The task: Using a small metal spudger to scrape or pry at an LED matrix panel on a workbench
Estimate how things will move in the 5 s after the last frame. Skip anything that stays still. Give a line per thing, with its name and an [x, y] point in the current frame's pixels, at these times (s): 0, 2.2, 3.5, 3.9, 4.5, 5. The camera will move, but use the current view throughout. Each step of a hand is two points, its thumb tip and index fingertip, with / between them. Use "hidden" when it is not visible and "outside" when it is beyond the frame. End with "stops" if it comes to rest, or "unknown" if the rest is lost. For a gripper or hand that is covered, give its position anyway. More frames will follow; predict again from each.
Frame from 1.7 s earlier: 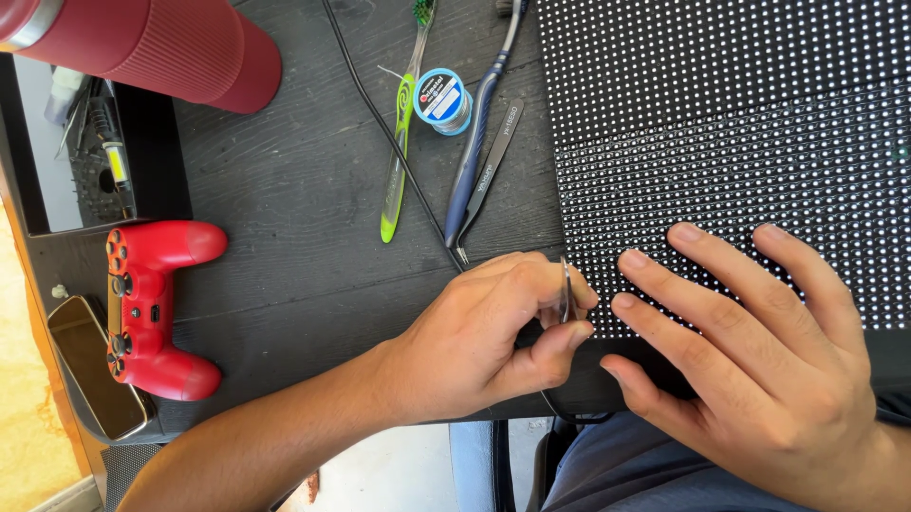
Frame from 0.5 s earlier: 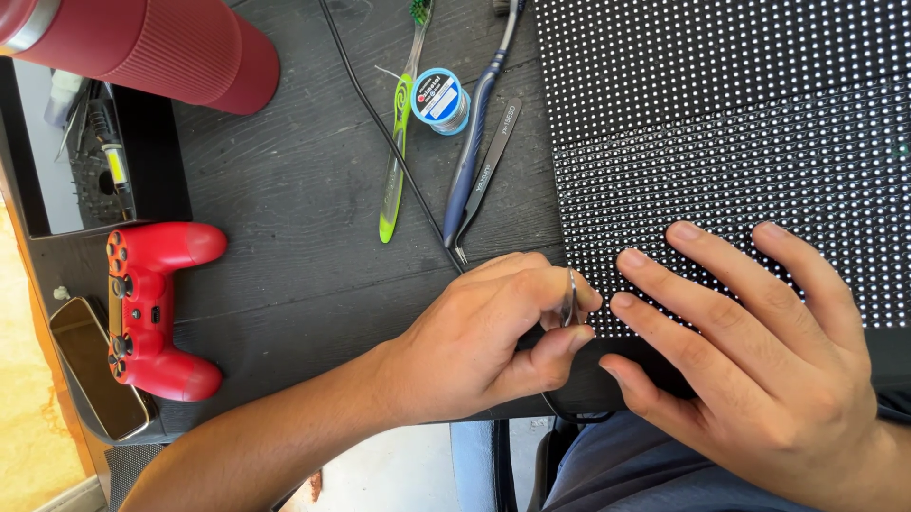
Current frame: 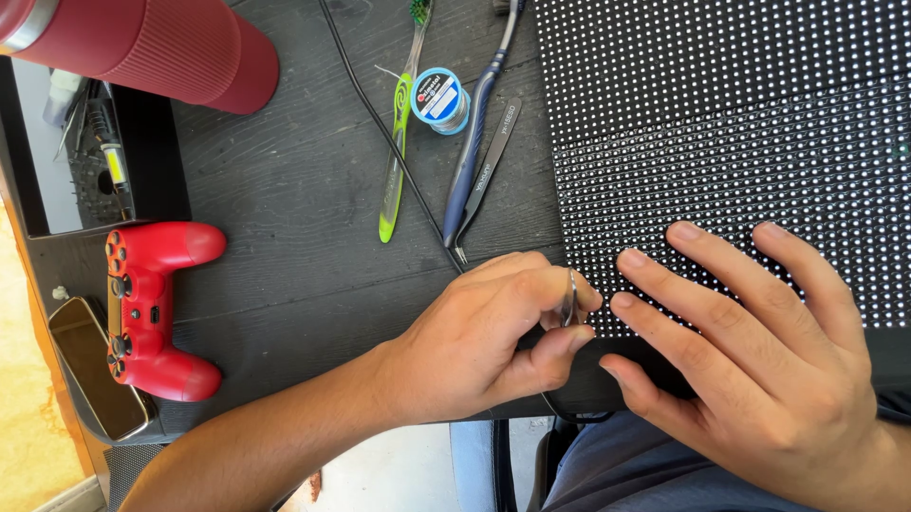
metal tweezers (spudger tool): [569, 299] [551, 318] [609, 305] [620, 305] [599, 348] [543, 371]
left hand: [581, 329]/[590, 308] [589, 356]/[616, 327] [667, 359]/[618, 326] [671, 353]/[615, 331] [675, 410]/[646, 350] [663, 428]/[624, 406]

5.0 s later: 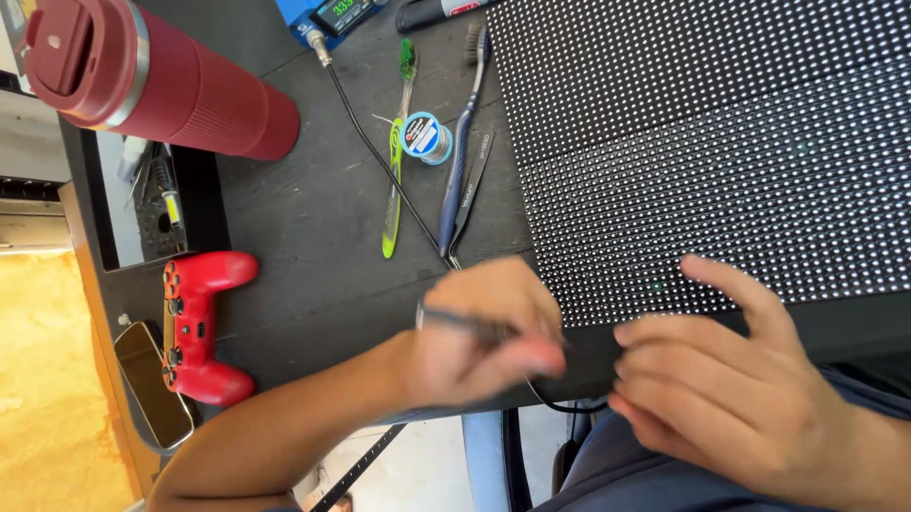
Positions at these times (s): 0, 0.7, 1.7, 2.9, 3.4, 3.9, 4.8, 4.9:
metal tweezers (spudger tool): [481, 327] [534, 292] [543, 303] stops
left hand: [563, 359]/[549, 355] [573, 323]/[559, 309] [582, 329]/[563, 313] stops
right hand: [612, 403]/[627, 387] [658, 309]/[676, 290] stops

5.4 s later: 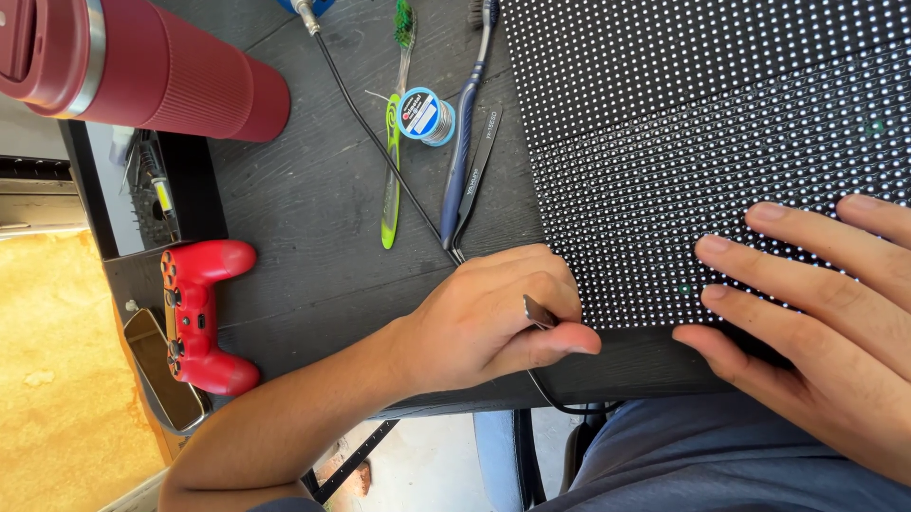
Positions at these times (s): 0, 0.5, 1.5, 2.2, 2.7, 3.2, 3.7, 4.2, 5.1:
metal tweezers (spudger tool): [541, 313] [543, 318] [531, 315] [487, 281] [465, 301] [446, 311] [440, 318] stops
left hand: [588, 348]/[567, 326] [591, 350]/[565, 330] [578, 352]/[548, 332] [502, 314]/[481, 301] [464, 320]/[466, 296] [446, 328]/[437, 318] [442, 335]/[431, 322] stops
right hand: [679, 323]/[709, 296] [682, 325]/[706, 293] [678, 326]/[703, 295] [637, 325]/[664, 306] [618, 324]/[642, 312] [610, 326]/[632, 310] stops

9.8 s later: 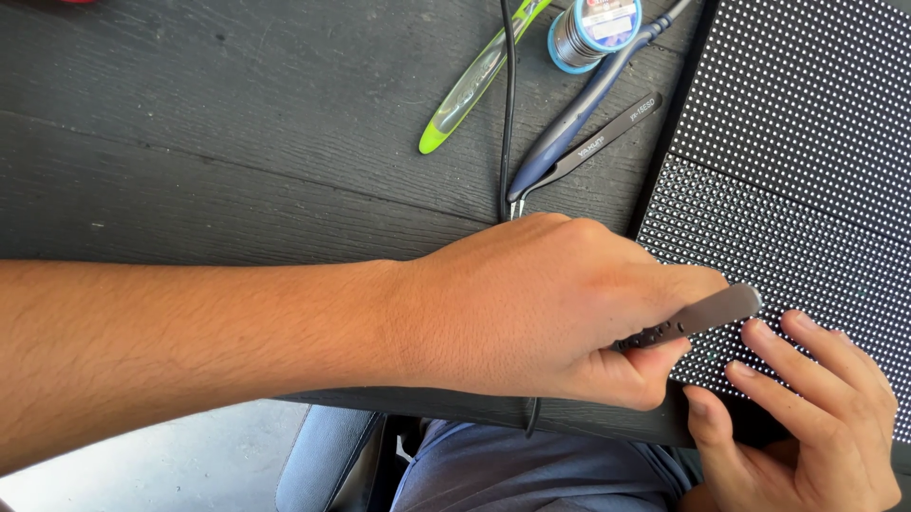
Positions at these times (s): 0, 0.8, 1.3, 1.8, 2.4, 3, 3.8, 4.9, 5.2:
right hand: [698, 378]/[739, 372] [699, 380]/[742, 372] [700, 379]/[742, 374] [701, 376]/[741, 375] [700, 381]/[740, 373] [698, 390]/[741, 374] [700, 383]/[743, 374] [703, 382]/[742, 374] [682, 433]/[715, 401]

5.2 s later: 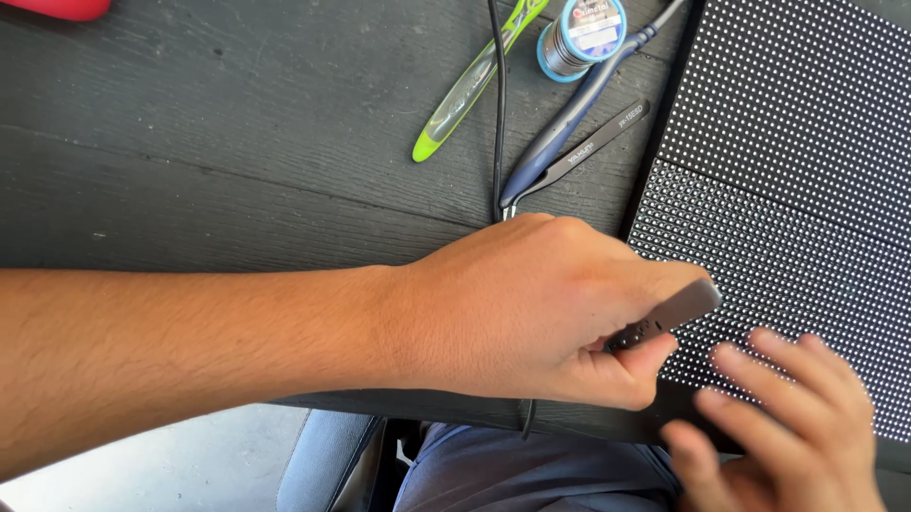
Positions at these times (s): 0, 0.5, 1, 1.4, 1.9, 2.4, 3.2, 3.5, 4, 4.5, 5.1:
metal tweezers (spudger tool): [659, 319] [632, 285] [604, 287] [604, 292] [610, 298] [613, 309] stops
left hand: [644, 337]/[632, 323] [688, 331]/[654, 318] [608, 320]/[591, 298] [603, 316]/[586, 304] [604, 321]/[590, 309] [608, 329]/[586, 312] [607, 328]/[582, 312] [603, 334]/[581, 316] stops
right hand: [672, 429]/[703, 396] [601, 430]/[629, 408] [602, 415]/[626, 392] [598, 399]/[624, 373] [596, 394]/[621, 374] [597, 382]/[624, 366] stops

